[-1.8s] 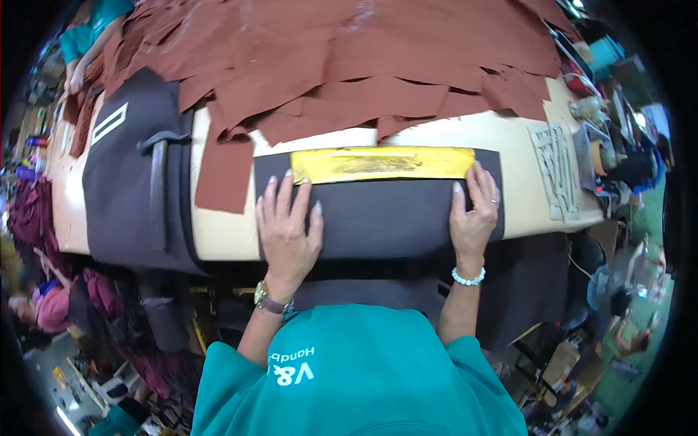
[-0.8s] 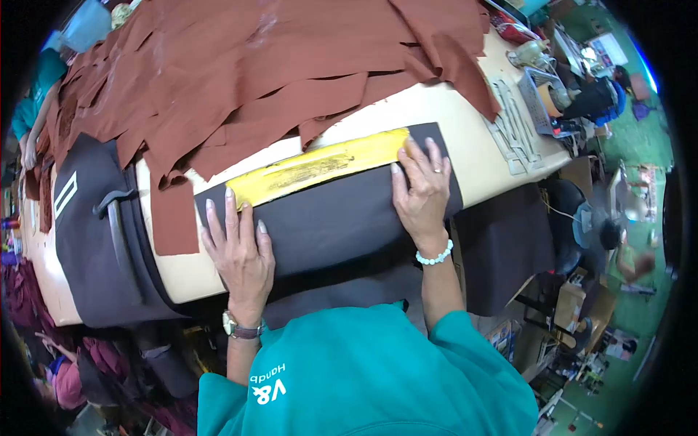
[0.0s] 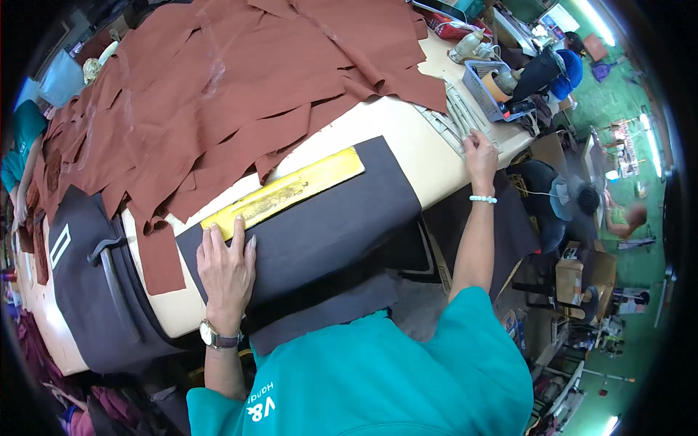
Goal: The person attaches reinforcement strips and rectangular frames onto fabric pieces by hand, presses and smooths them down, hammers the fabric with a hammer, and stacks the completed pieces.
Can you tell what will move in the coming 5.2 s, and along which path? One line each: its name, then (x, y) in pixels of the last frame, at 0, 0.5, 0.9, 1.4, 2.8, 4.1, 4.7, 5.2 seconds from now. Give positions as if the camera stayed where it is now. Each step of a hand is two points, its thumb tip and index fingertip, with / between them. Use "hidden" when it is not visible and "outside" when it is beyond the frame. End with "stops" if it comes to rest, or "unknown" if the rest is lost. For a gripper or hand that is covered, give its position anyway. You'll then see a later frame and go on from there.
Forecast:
yellow template strip: (285, 193) (285, 193) (285, 193) (285, 193) (285, 193) (285, 193) (293, 186) (418, 142)
white rectangular frame: (462, 113) (471, 70) (297, 224) stops
left hand: (248, 241)/(237, 215) (246, 242)/(236, 221) (223, 231)/(217, 203) (241, 245)/(215, 200) (240, 267)/(256, 245) (241, 282)/(251, 256) (230, 257)/(207, 237) (231, 257)/(207, 238)
right hand: (464, 137)/(469, 131) (487, 114)/(490, 103) (343, 201)/(348, 170) (336, 199)/(347, 169) (262, 260)/(245, 237) (352, 224)/(351, 194) (307, 200)/(303, 177) (428, 163)/(434, 151)

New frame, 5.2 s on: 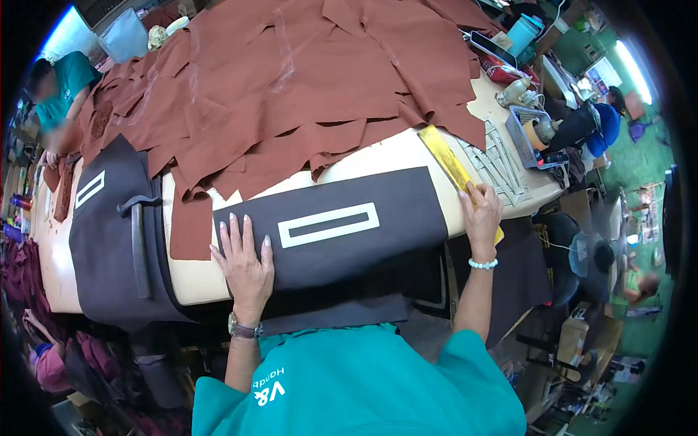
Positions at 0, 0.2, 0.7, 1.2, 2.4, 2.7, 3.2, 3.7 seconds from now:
yellow template strip: (456, 174) (449, 151) (459, 162) stops
dark gray fabric sheet: (338, 253) (338, 253) (316, 273) (110, 332) (103, 256) (115, 254) (113, 245) (113, 245)
white rectangular frame: (328, 225) (328, 225) (324, 241) (85, 303) (92, 188) stops
hammer: (138, 244) (138, 244) (138, 244) hidden hidden (137, 225) (140, 235) (123, 254)
left hand: (264, 242)/(245, 218) (259, 242)/(232, 218) (258, 270)/(257, 249) (66, 359)/(55, 349) (93, 191)/(78, 189) (108, 180)/(92, 178) stops
right hand: (462, 196)/(469, 185) (449, 165)/(458, 156) (434, 223)/(435, 225) (151, 207)/(137, 217) (125, 174)/(123, 148) (145, 202)/(126, 177) (150, 181)/(135, 150) (124, 207)/(107, 187)

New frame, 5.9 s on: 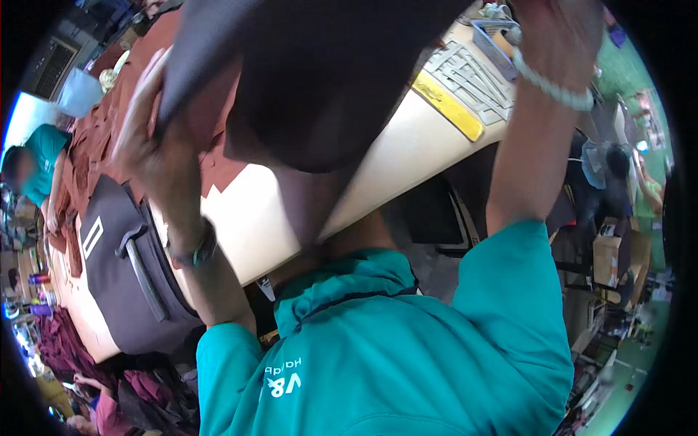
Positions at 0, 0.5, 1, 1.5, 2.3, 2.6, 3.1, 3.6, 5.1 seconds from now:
yellow template strip: (448, 106) (448, 106) (448, 106) (448, 106) (448, 106) (448, 106) (448, 106) hidden (414, 76)
dark gray fabric sheet: (311, 87) (319, 213) (295, 205) (309, 173) (313, 179) (315, 180) (314, 199) (292, 243) (325, 224)
left hand: (166, 114)/(159, 83) (314, 259)/(295, 220) (292, 231)/(257, 203) (277, 259)/(250, 239) (309, 216)/(268, 183) (307, 212)/(265, 182) (255, 232)/(232, 229) (164, 256)/(142, 241) (327, 225)/(301, 187)

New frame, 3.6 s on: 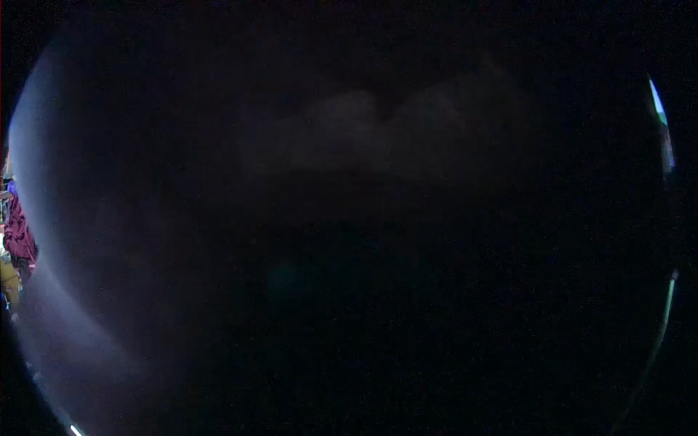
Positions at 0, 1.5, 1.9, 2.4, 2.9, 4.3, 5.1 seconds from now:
yellow template strip: hidden (503, 101) (503, 105) (415, 118) (372, 156) (357, 144) (359, 143)
dark gray fabric sheet: (349, 207) (366, 193) stops
left hand: (201, 170)/(177, 138) (381, 200)/(372, 152) (371, 194)/(364, 149) (370, 198)/(367, 174) (312, 191)/(287, 157) (297, 192)/(278, 161) (296, 191)/(279, 160)
right hand: (543, 214)/(555, 177) (512, 115)/(522, 108) (507, 106)/(517, 106) (487, 122)/(471, 101) (457, 161)/(477, 145) (440, 158)/(447, 142) (440, 160)/(447, 143)

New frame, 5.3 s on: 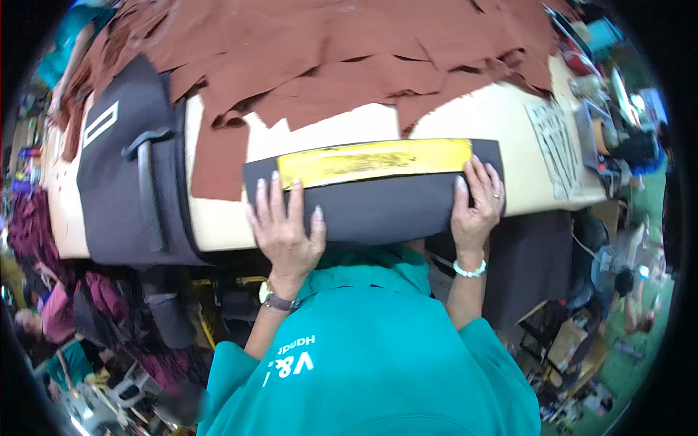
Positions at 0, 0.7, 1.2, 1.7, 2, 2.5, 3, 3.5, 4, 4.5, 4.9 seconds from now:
white rectangular frame: hidden hidden hidden hidden hidden (569, 148) (568, 148) (565, 118) (385, 196) stops
left hand: (315, 212)/(297, 180) (313, 212)/(296, 179) (335, 205)/(328, 172) (335, 205)/(336, 173) (336, 204)/(336, 172) (346, 199)/(346, 167) (345, 197)/(346, 166) (346, 193)/(346, 167) (313, 186)/(318, 140) (322, 201)/(319, 138) (322, 201)/(319, 139)
right hand: (461, 180)/(467, 164) (459, 179)/(465, 163) (443, 183)/(458, 158) (446, 183)/(458, 157) (445, 180)/(459, 158) (567, 185)/(570, 176) (575, 185)/(579, 180) (584, 170)/(590, 155) (439, 186)/(455, 154) (437, 184)/(454, 155) (444, 190)/(462, 162)

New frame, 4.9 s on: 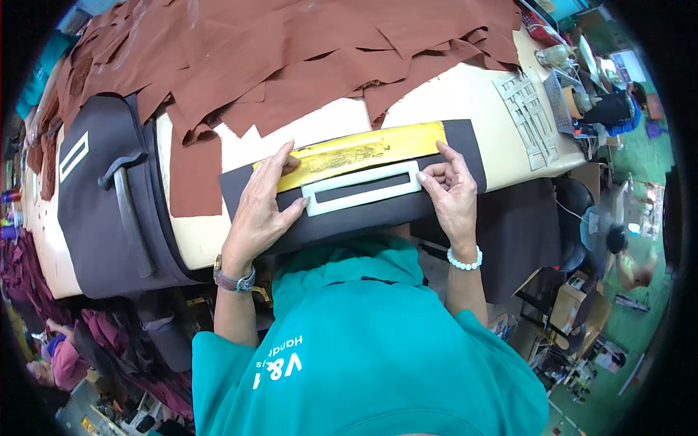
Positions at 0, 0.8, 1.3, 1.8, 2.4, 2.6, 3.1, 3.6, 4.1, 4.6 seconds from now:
yellow template strip: (351, 154) (351, 154) (351, 154) (351, 154) (351, 154) (351, 154) (458, 69) (474, 77) stops
dark gray fabric sheet: (358, 218) (358, 218) (358, 218) (358, 218) (358, 218) (358, 218) (358, 218) (324, 199) (118, 250) (122, 206)
white rectangular frame: (361, 189) (361, 185) (367, 188) (362, 190) (369, 190) (369, 190) (369, 190) (281, 231) (39, 244) (73, 156)
left hand: (302, 202)/(291, 141) (301, 204)/(304, 160) (303, 233)/(315, 202) (318, 242)/(322, 209) (299, 243)/(297, 213) (286, 214)/(260, 180) (280, 207)/(244, 176) (198, 289)/(180, 273) (25, 289)/(20, 292) (62, 166)/(49, 168)
right hand: (422, 175)/(436, 144) (416, 177)/(418, 165) (318, 239)/(338, 182) (376, 204)/(399, 167) (465, 165)/(474, 140) (408, 158)/(412, 122) (483, 120)/(509, 102) (459, 141)/(461, 142) (99, 133)/(90, 129) (125, 111)/(115, 93)

